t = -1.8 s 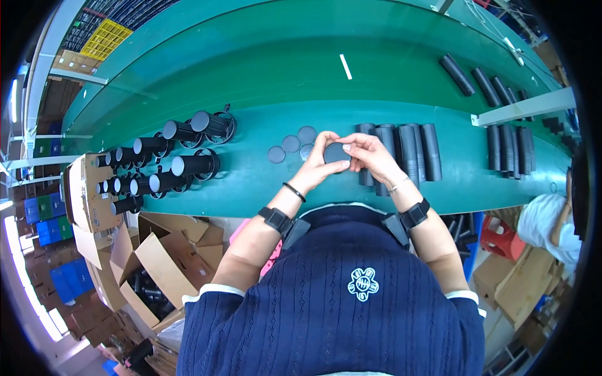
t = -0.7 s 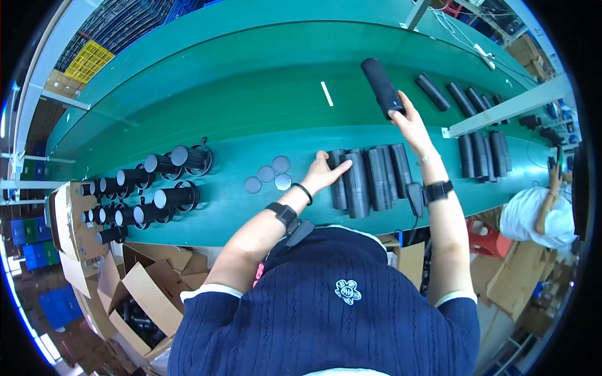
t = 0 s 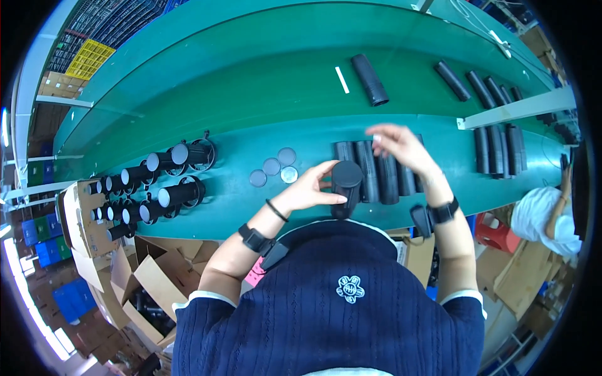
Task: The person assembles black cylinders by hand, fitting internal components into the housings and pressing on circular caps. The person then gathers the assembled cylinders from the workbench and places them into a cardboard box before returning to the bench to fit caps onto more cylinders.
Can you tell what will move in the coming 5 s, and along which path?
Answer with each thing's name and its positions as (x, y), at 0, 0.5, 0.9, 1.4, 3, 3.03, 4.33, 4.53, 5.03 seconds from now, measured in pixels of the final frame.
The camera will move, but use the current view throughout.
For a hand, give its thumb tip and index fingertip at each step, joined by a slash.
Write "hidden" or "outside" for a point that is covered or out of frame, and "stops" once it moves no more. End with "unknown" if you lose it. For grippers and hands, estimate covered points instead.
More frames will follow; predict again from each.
black cylinder housing: (345, 190) (325, 181) (327, 180) (326, 182) (328, 176) (328, 176) (228, 228) (208, 228) (260, 227)
round black cap: (347, 174) (326, 173) (327, 174) (326, 176) (329, 170) (329, 170) (310, 167) hidden hidden
round black cap: (289, 174) (289, 174) (289, 174) (289, 174) (289, 174) (289, 174) (289, 174) (291, 173) (273, 188)
left hand: (345, 199)/(346, 165) (331, 181)/(328, 159) (337, 185)/(330, 160) (337, 191)/(328, 160) (341, 187)/(327, 160) (341, 187)/(328, 160) (247, 214)/(233, 192) (222, 208)/(205, 194) (279, 221)/(273, 190)
right hand: (374, 137)/(367, 130) (338, 176)/(329, 159) (337, 176)/(329, 158) (327, 194)/(328, 159) (331, 188)/(328, 156) (330, 188)/(327, 156) (312, 168)/(310, 165) (300, 175)/(303, 157) (288, 195)/(275, 172)

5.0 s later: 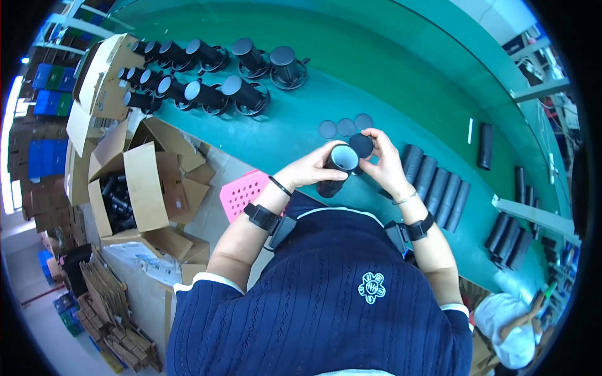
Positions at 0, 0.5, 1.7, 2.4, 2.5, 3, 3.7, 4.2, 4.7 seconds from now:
black cylinder housing: (336, 171) (356, 167) (357, 169) (355, 169) (355, 170) (357, 161) (469, 130) (492, 143) (492, 143)
round black cap: (360, 145) (385, 148) (367, 166) (361, 169) (360, 170) (356, 152) hidden hidden hidden
left hand: (347, 177)/(353, 147) (366, 176)/(374, 147) (370, 185)/(369, 157) (367, 180)/(367, 156) (366, 181)/(366, 151) (359, 156)/(360, 133) (416, 171)/(400, 139) (404, 186)/(417, 159) (411, 184)/(416, 167)
right hand: (359, 160)/(363, 132) (396, 151)/(384, 134) (374, 184)/(369, 157) (367, 172)/(362, 155) (364, 170)/(358, 158) (363, 163)/(359, 144) (460, 149)/(476, 141) (433, 159)/(427, 157) (420, 176)/(415, 168)

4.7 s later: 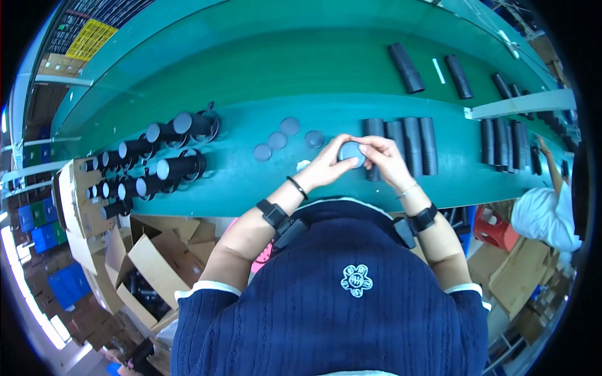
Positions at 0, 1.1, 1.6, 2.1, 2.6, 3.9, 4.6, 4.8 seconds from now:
black cylinder housing: (349, 157) (345, 66) stops
black cylinder housing: (373, 146) (342, 149) (348, 155) (335, 159) (334, 163) (331, 175) (319, 191) (315, 195)
round black cap: hidden (360, 121) (357, 147) (339, 154) (330, 146) (347, 155) (325, 184) (322, 189)
left hand: (356, 161)/(354, 141) (351, 155)/(345, 125) (353, 174)/(350, 139) (334, 154)/(336, 145) (335, 145)/(338, 137) (354, 175)/(346, 152) (331, 200)/(324, 180) (326, 204)/(321, 182)
right hand: (360, 148)/(352, 143) (346, 91)/(356, 66) (360, 145)/(350, 137) (342, 174)/(338, 142) (337, 168)/(337, 137) (360, 164)/(351, 140) (342, 186)/(332, 177) (337, 180)/(327, 174)

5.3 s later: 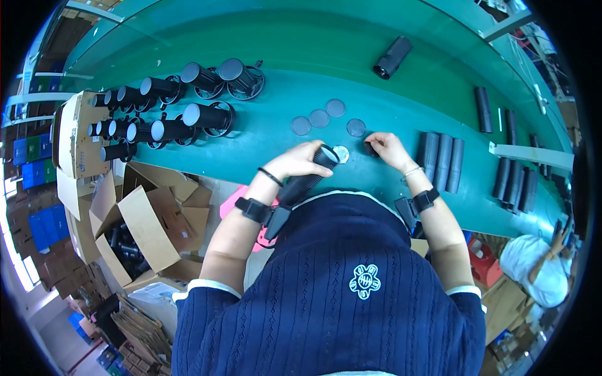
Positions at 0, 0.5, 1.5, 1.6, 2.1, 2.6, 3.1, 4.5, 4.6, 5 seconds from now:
black cylinder housing: (307, 176) (302, 156) (330, 161) (330, 161) (335, 159) stops
round black cap: (335, 108) (344, 107) (374, 134) (373, 136) (357, 150) (353, 157) stops
left hand: (330, 175)/(326, 149) (314, 160)/(313, 128) (341, 163)/(338, 134) (342, 165)/(338, 135) (345, 173)/(343, 141) (355, 179)/(352, 143) (357, 166)/(351, 143) stops
right hand: (372, 143)/(366, 139) (347, 118)/(340, 94) (396, 127)/(373, 115) (394, 127)/(371, 116) (361, 167)/(352, 134) (360, 174)/(351, 146) (356, 172)/(349, 147) stops

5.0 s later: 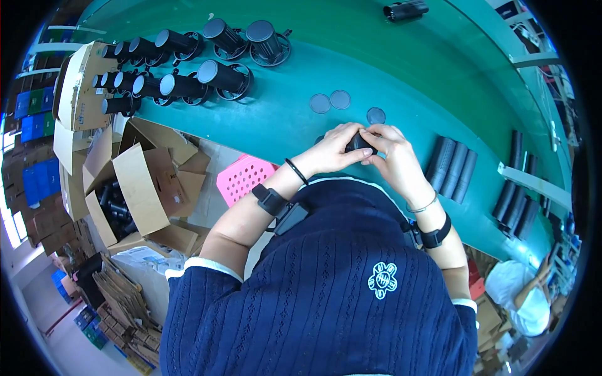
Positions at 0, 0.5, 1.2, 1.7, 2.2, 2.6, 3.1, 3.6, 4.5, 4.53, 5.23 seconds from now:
black cylinder housing: (405, 10) (405, 10) (405, 10) (440, 21) (474, 79) (504, 110) (512, 124) stops
black cylinder housing: (353, 146) (353, 152) (423, 110) (546, 147) (519, 119) (529, 137) stops
black cylinder housing: (440, 164) (440, 164) (440, 164) (440, 164) (440, 164) (440, 164) (438, 168) (429, 167) (425, 150) (426, 150) (441, 102)
round black cap: (365, 142) (358, 152) (357, 93) hidden hidden hidden hidden hidden hidden hidden hidden
left hand: (368, 153)/(367, 132) (363, 158)/(363, 127) (369, 93)/(379, 86) (410, 33)/(395, 13) (424, 79)/(413, 59) (443, 106)/(434, 82) (436, 159)/(428, 139) (412, 178)/(431, 155) (427, 149)/(430, 132) (428, 146)/(430, 131) (376, 69)/(391, 78)
right hand: (366, 161)/(363, 132) (362, 149)/(355, 135) (377, 153)/(380, 111) (498, 159)/(506, 148) (478, 120)/(492, 116) (483, 165)/(483, 161) (434, 182)/(444, 176) (436, 166)/(433, 150) (434, 147)/(428, 135) (434, 147)/(428, 134) (431, 134)/(443, 117)

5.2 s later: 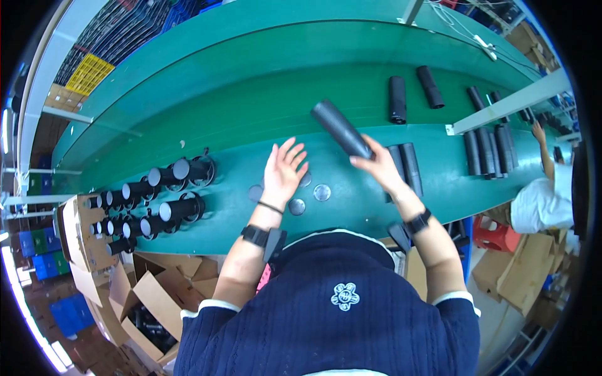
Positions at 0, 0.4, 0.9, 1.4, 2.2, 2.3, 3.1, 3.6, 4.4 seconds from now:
black cylinder housing: (342, 131) (350, 91) (376, 93) stops
black cylinder housing: (395, 164) (395, 164) (378, 171) (353, 188) (354, 179) (352, 178) (308, 92) (286, 107) (286, 107)
black cylinder housing: (411, 170) (411, 170) (411, 170) (411, 170) (411, 170) (411, 170) (411, 170) (404, 170) (350, 185)
left hand: (274, 145)/(294, 140) (279, 170)/(291, 165) (341, 170)/(345, 168) (356, 205)/(356, 172) (321, 158)/(340, 153) (319, 157)/(338, 152) (273, 168)/(287, 163) (290, 167)/(300, 164) (357, 202)/(356, 171)
right hand: (353, 162)/(361, 137) (350, 118)/(366, 97) (379, 188)/(394, 156) (370, 183)/(360, 171) (359, 213)/(363, 176) (359, 210)/(365, 174) (315, 114)/(318, 91) (392, 159)/(410, 135) (366, 182)/(358, 171)

